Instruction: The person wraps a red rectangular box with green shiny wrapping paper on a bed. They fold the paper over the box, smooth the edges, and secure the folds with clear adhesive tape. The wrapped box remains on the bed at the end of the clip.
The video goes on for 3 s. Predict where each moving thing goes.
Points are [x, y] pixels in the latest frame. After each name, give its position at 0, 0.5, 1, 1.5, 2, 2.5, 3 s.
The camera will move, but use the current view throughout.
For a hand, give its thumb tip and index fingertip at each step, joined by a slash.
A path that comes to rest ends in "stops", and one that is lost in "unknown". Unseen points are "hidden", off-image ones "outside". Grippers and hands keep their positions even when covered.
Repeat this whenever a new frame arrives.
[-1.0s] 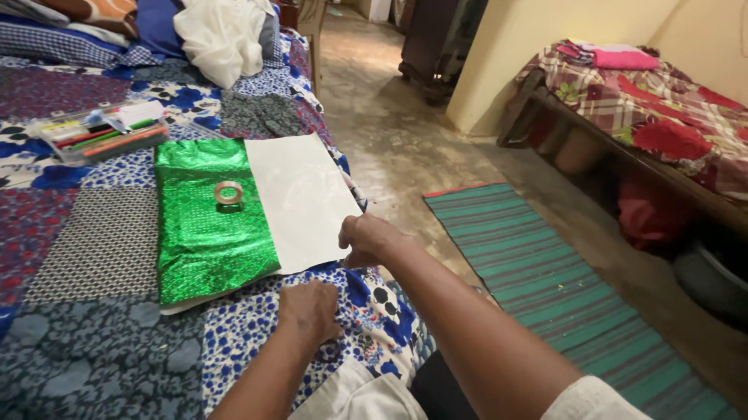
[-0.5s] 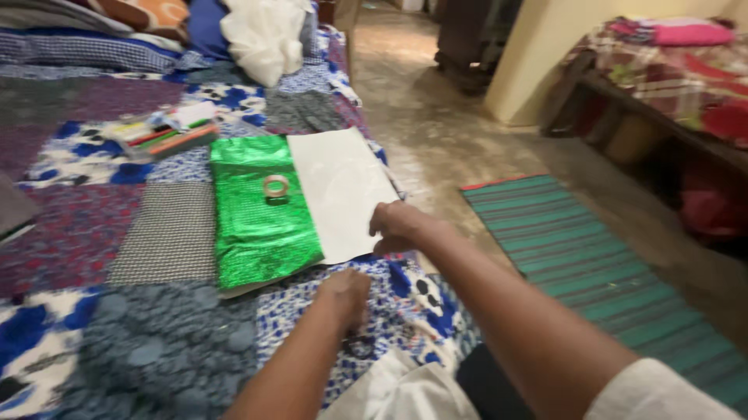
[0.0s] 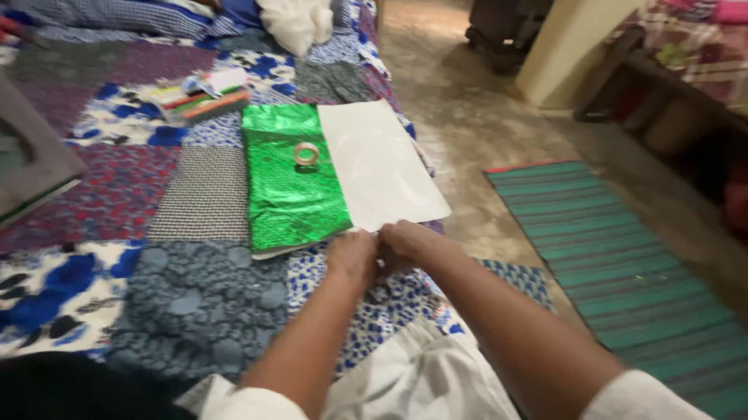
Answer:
black-handled scissors: [373, 272] [365, 225] [364, 169] [337, 162] [341, 185] [337, 188] [326, 182]
roll of clear tape: [306, 154] [306, 154] [306, 154] [306, 154] [306, 154] [306, 169] [307, 166]
left hand: [367, 262]/[368, 256] [365, 205]/[356, 198] [341, 187]/[338, 182] [305, 175]/[314, 174] [289, 178]/[273, 152] [299, 171]/[290, 160] [302, 167]/[296, 169]
right hand: [379, 280]/[386, 263] [378, 212]/[387, 220] [384, 149]/[388, 138] [362, 174]/[363, 164] [332, 198]/[368, 214] [338, 169]/[332, 178] [331, 166]/[334, 212]

